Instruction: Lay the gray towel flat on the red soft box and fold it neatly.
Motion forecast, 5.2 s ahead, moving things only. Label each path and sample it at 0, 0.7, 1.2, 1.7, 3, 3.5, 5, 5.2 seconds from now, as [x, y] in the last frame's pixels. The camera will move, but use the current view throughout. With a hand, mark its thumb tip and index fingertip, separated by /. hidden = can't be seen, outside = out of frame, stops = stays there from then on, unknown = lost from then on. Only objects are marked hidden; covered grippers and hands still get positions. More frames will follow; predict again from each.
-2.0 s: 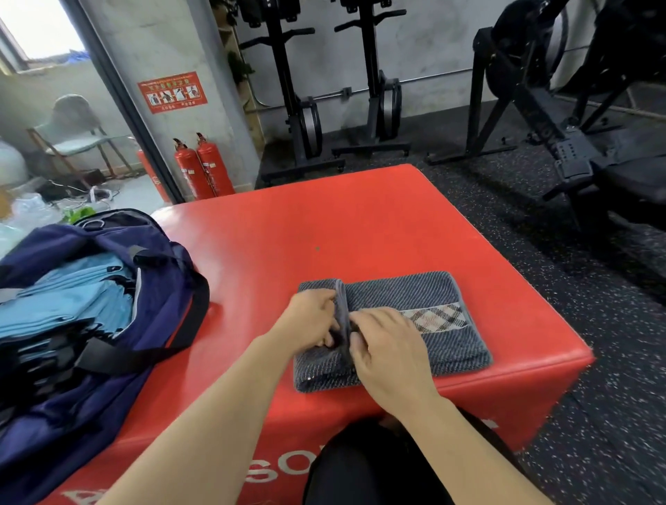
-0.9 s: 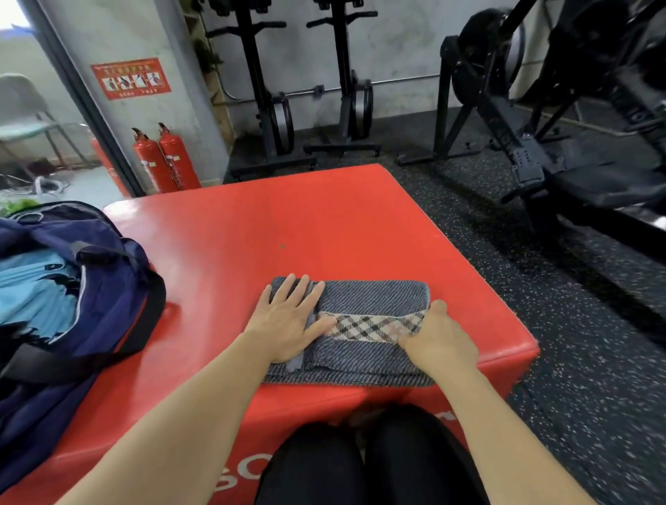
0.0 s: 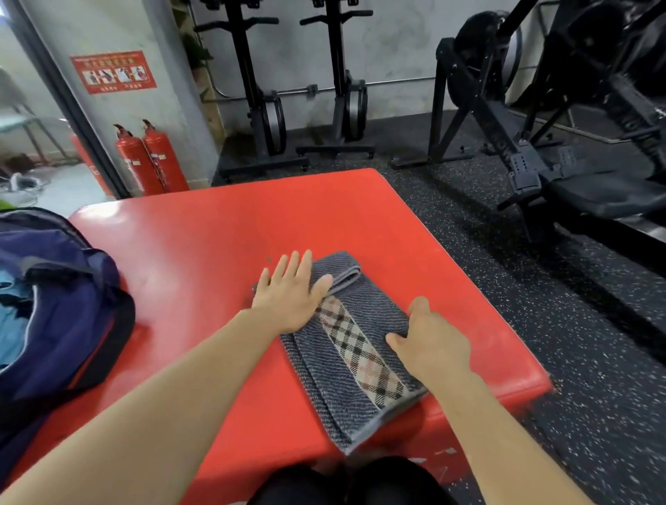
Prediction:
gray towel with plaid band: [343, 347] [330, 347] [332, 357] [333, 355] [324, 342] [330, 346] stops
left hand: [331, 278]/[313, 251] [336, 317]/[322, 278] [329, 449]/[327, 385] [292, 369]/[285, 385] [344, 406]/[335, 333] [300, 328]/[305, 284] [326, 330]/[320, 298] [336, 351]/[330, 327]
right hand: [388, 325]/[411, 309] [382, 368]/[380, 338] [407, 419]/[371, 376] [391, 354]/[405, 369] [329, 380]/[343, 321] [358, 326]/[339, 286] [336, 339]/[343, 295] [333, 335]/[342, 294]

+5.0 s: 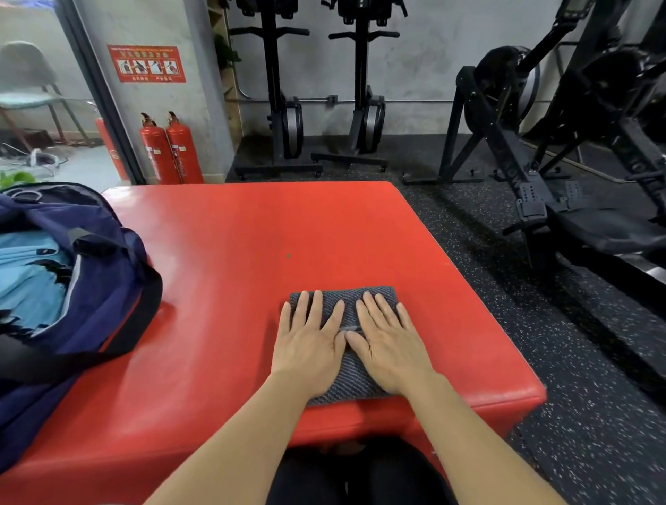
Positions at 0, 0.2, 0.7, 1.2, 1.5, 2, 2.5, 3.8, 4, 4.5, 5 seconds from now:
gray towel with plaid band: [348, 342] [351, 340] [348, 341] [349, 342] [354, 365] [355, 349] [345, 338] [343, 352] [342, 368] [339, 375] [273, 422]
left hand: [342, 326]/[338, 295] [353, 344]/[346, 323] [325, 398]/[338, 341] [317, 378]/[331, 353] [322, 396]/[328, 383] [318, 327]/[307, 335] [306, 313]/[289, 336] [339, 337]/[328, 319] [334, 359]/[318, 344] [328, 382]/[325, 344] [241, 417]/[226, 399]
right hand: [354, 333]/[359, 296] [352, 329]/[359, 294] [390, 394]/[363, 329] [389, 382]/[372, 349] [404, 398]/[399, 385] [398, 335]/[406, 338] [382, 300]/[402, 303] [360, 332]/[362, 300] [364, 351]/[360, 310] [344, 382]/[340, 313] [271, 430]/[284, 381]

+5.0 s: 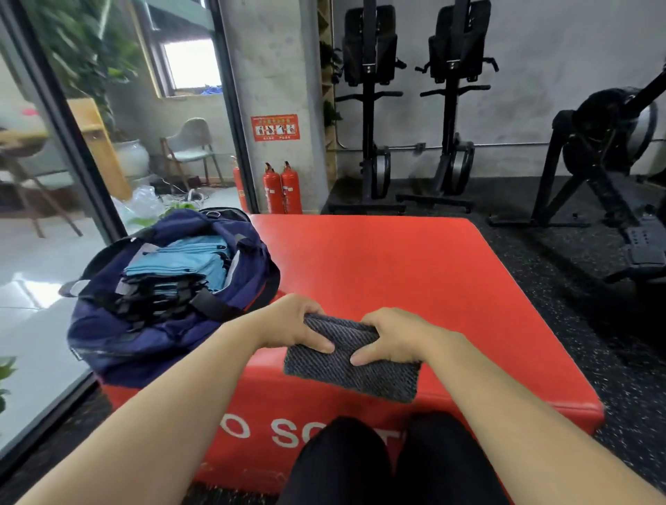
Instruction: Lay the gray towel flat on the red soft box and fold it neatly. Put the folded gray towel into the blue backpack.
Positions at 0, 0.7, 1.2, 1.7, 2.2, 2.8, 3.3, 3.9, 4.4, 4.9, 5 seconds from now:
gray towel with plaid band: [351, 358] [248, 304] [214, 278] [233, 283] [333, 289] [441, 291] [454, 286] [393, 287] [396, 300] [393, 298] [389, 298]
navy blue backpack: [172, 292] [172, 292] [193, 302] [196, 300] [275, 303] [370, 297] [375, 289] [376, 295] [369, 295] stops
left hand: [331, 350]/[324, 335] [156, 295]/[148, 287] [119, 299]/[101, 284] [121, 287]/[127, 302] [214, 294]/[219, 310] [327, 289]/[320, 299] [335, 267]/[316, 259] [378, 339]/[366, 333] [363, 322]/[351, 322] [325, 305]/[334, 303] [325, 309]/[337, 305]
right hand: [350, 360]/[360, 338] [245, 303]/[249, 307] [210, 275]/[211, 282] [233, 281]/[233, 286] [332, 287]/[332, 295] [438, 286]/[442, 301] [455, 281]/[452, 291] [399, 286]/[404, 283] [399, 289]/[412, 285] [392, 291]/[405, 283] [390, 289]/[397, 278]

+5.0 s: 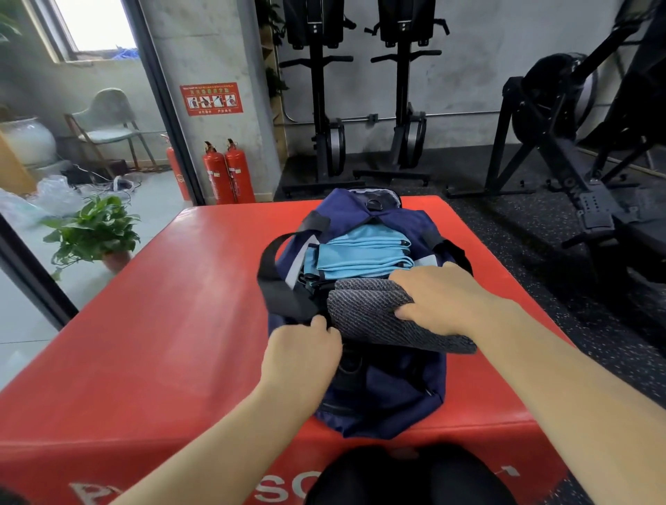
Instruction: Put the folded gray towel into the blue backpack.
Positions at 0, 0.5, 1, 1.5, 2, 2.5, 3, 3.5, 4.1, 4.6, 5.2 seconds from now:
gray towel with plaid band: [389, 314] [353, 328] [378, 336] [383, 347] [361, 337] [348, 332] [375, 320] [382, 309] [382, 307] [391, 325] [368, 322]
left hand: [310, 341]/[323, 331] [315, 339]/[311, 318] [314, 343]/[311, 338] [367, 273]/[339, 247] [266, 246]/[274, 244] [336, 299]/[362, 285] [359, 338]/[352, 311] [393, 327]/[366, 284] [385, 331]/[377, 283] [381, 344]/[383, 310] [327, 328]/[309, 309]
right hand: [390, 304]/[396, 288] [369, 306]/[361, 311] [343, 314]/[350, 302] [352, 322]/[353, 306] [353, 322]/[344, 319] [351, 323]/[348, 320] [396, 339]/[392, 290] [416, 345]/[419, 325] [414, 359]/[409, 350] [437, 352]/[448, 353] [403, 333]/[418, 326]

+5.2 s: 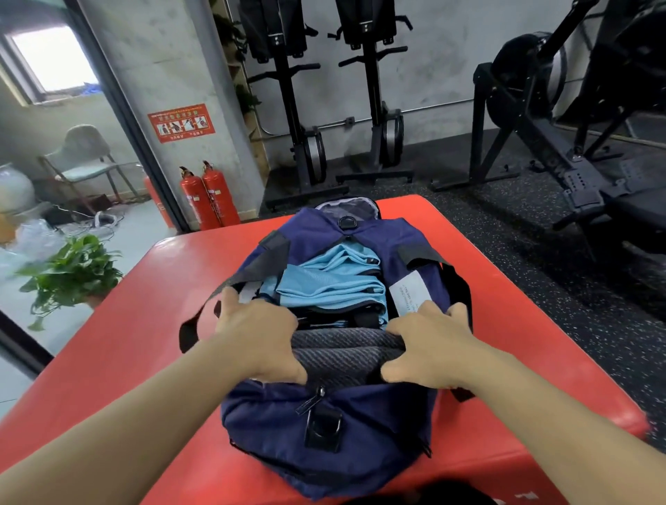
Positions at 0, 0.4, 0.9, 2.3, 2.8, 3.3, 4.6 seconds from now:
left hand: [300, 368]/[279, 347] [292, 358]/[281, 336] [291, 269]/[310, 262] [307, 279]/[326, 265] [329, 263]/[329, 249] [328, 261]/[321, 254] [330, 352]/[323, 298]
right hand: [383, 365]/[400, 354] [372, 361]/[394, 352] [372, 300]/[373, 272] [373, 296]/[363, 290] [343, 262]/[338, 251] [335, 273]/[354, 252] [318, 346]/[329, 304]

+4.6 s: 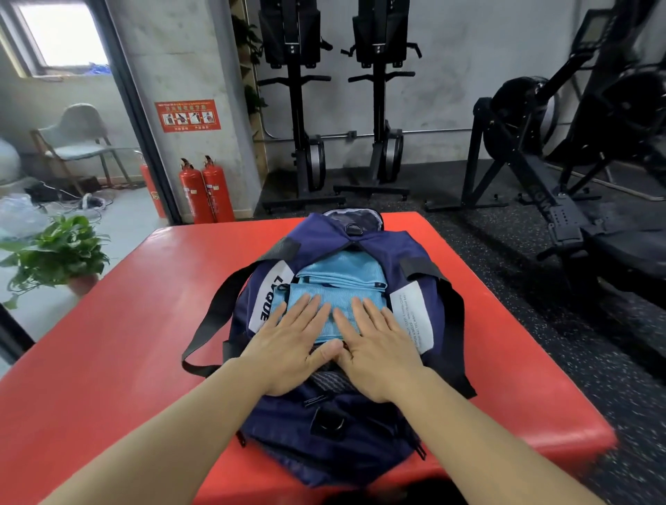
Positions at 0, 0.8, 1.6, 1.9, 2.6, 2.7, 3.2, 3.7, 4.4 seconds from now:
left hand: [339, 347]/[330, 298] [375, 339]/[374, 305] [375, 339]/[373, 303] [372, 343]/[372, 306] [260, 301]/[243, 309] [251, 301]/[237, 314] [259, 281]/[268, 293] [297, 290]/[279, 282] [340, 319]/[328, 333]
right hand: [328, 340]/[335, 304] [429, 305]/[440, 329] [405, 348]/[417, 316] [390, 315]/[391, 300] [339, 316]/[340, 311] [347, 315]/[348, 321] [357, 319]/[352, 332] [352, 324]/[348, 330] [360, 327]/[352, 337]

